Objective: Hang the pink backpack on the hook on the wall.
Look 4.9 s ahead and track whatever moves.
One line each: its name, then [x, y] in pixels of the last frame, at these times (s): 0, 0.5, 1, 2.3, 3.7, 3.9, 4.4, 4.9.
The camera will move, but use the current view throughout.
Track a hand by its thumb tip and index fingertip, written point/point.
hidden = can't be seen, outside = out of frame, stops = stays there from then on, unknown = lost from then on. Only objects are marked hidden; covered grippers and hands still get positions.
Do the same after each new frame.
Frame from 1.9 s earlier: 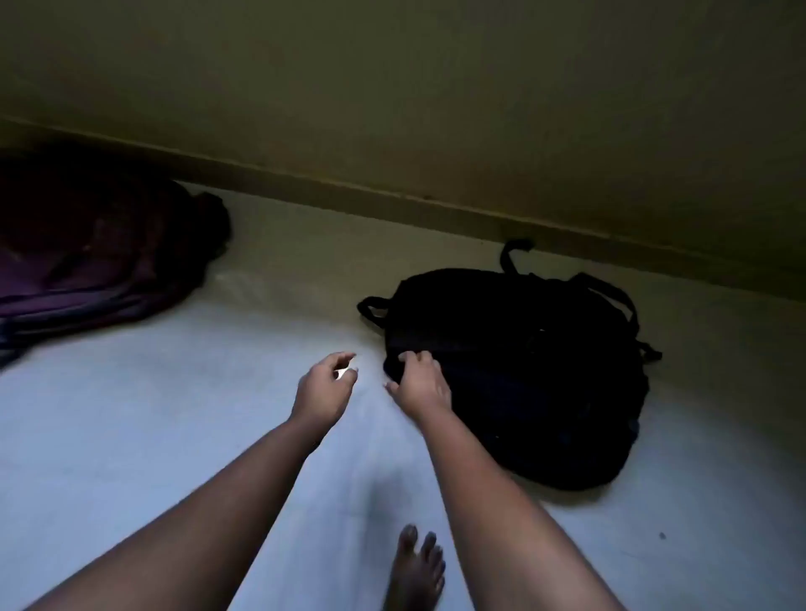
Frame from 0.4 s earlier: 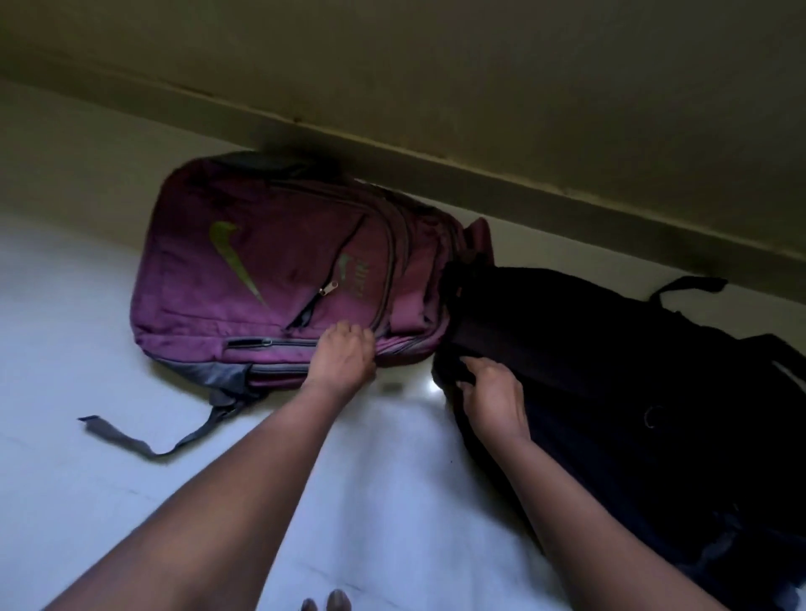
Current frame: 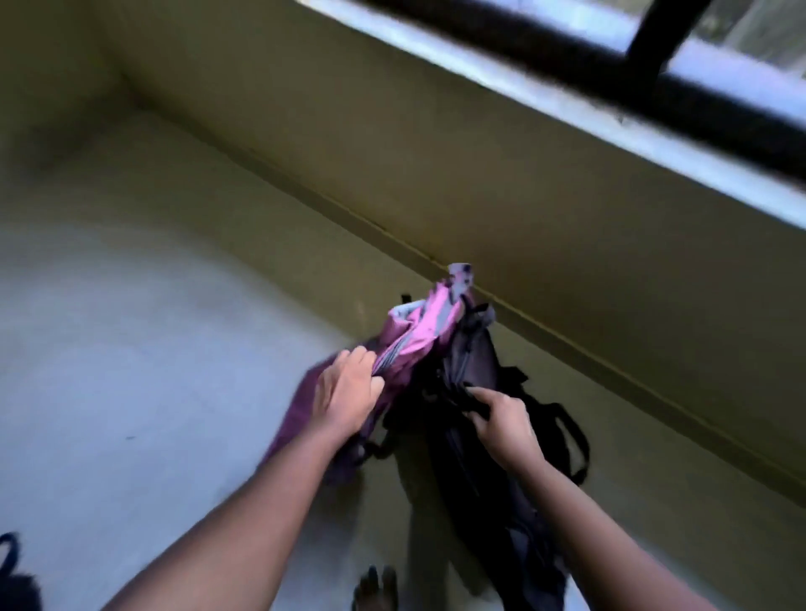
pink backpack: [365, 378] outside outside outside outside outside hidden hidden
black backpack with maroon patch: [497, 466] [238, 333] [134, 237] outside stops
left hand: [367, 372]/[357, 369] outside outside outside unknown
right hand: [463, 411]/[458, 385] [156, 260]/[138, 260] outside outside unknown

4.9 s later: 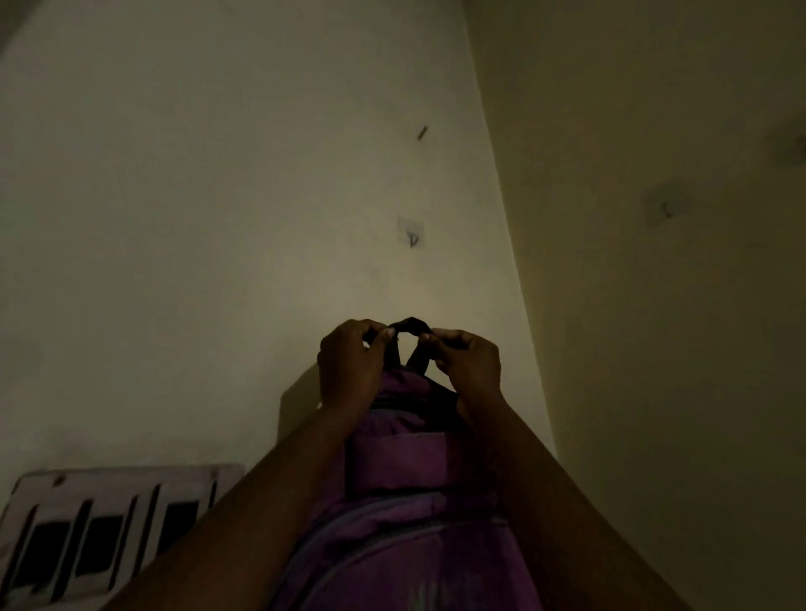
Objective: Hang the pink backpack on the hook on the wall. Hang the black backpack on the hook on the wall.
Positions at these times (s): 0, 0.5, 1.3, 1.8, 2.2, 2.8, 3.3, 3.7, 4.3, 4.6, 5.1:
pink backpack: [409, 517] [397, 380] [403, 358] [425, 390] [463, 512] outside stops
left hand: [385, 323]/[383, 328] [397, 249]/[395, 250] [407, 248]/[400, 246] [420, 249]/[421, 264] [463, 353]/[482, 357] unknown
right hand: [421, 337]/[427, 333] [424, 266]/[426, 261] [425, 251]/[425, 251] [448, 261]/[441, 261] [532, 343]/[502, 380] unknown

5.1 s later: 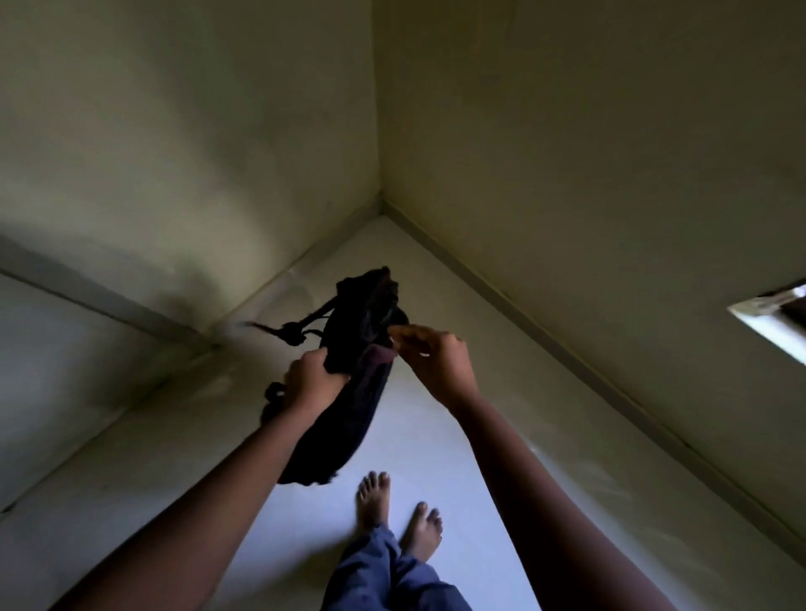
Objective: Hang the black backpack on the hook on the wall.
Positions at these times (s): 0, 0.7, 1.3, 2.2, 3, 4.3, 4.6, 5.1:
black backpack with maroon patch: [343, 378] [357, 380] [424, 394] [361, 265] outside hidden hidden hidden
left hand: [347, 372]/[341, 361] [329, 352]/[336, 292] [461, 316]/[457, 319] outside unknown
right hand: [399, 345]/[391, 330] [414, 320]/[396, 306] [455, 358]/[443, 334] outside/[422, 15] unknown

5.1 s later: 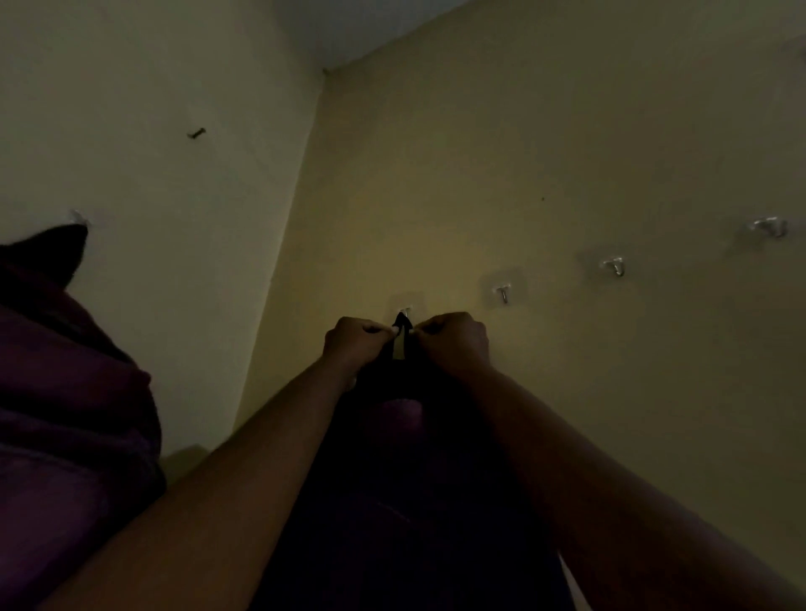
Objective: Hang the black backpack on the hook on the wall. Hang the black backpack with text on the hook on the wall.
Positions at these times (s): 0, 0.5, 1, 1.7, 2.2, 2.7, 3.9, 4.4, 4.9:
black backpack with maroon patch: [409, 498] [401, 597] outside stops
left hand: [394, 326]/[388, 330] [388, 323]/[362, 350] unknown
right hand: [415, 330]/[418, 327] [505, 316]/[469, 336] unknown

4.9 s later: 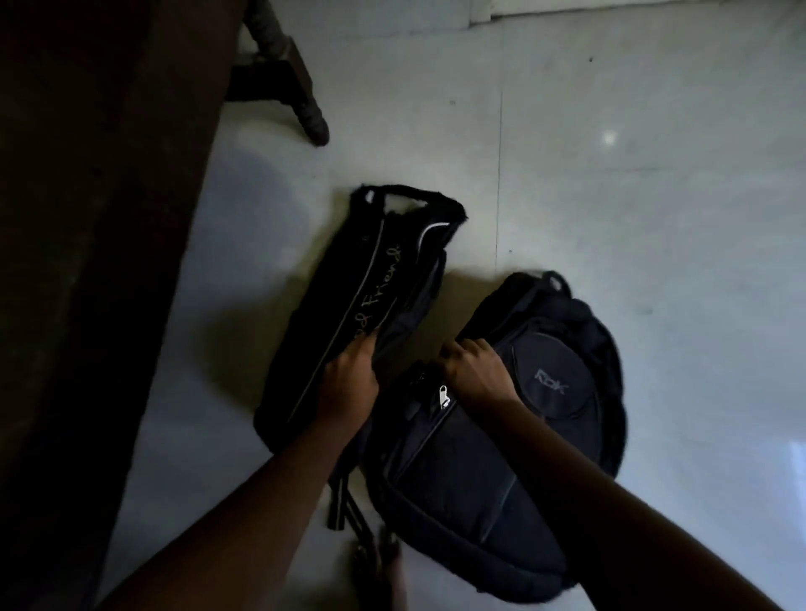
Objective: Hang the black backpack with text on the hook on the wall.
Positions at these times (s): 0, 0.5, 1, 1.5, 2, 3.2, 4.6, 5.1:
dark RBK backpack: [504, 441] outside hidden hidden hidden hidden hidden hidden
left hand: [362, 359]/[371, 318] [773, 571]/outside unknown
right hand: [454, 391]/[450, 403] outside unknown

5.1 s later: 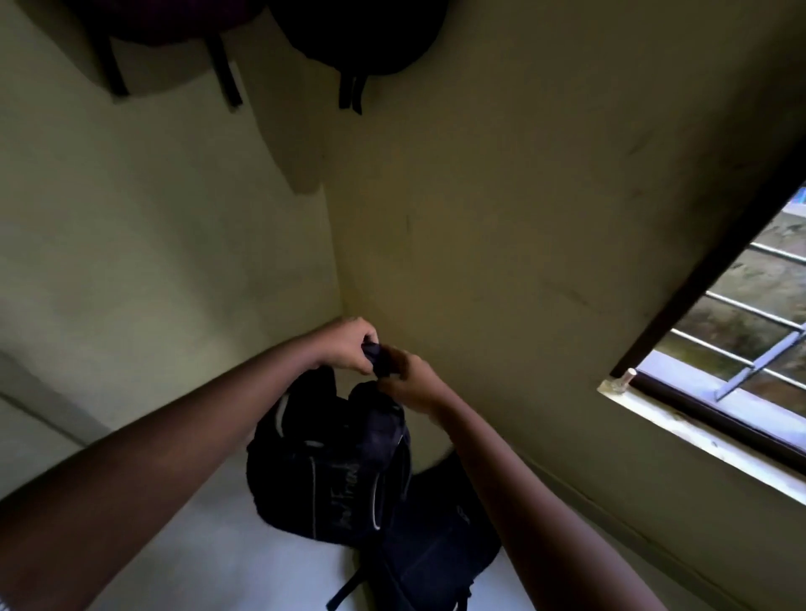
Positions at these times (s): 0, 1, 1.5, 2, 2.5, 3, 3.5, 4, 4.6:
black "Good Friends" backpack: [330, 466] [543, 221] outside outside outside outside outside outside outside
left hand: [370, 367]/[377, 360] outside outside outside outside outside outside outside [257, 194]/[316, 191]
right hand: [380, 379]/[368, 350] outside outside outside outside outside outside outside [439, 215]/[475, 220]

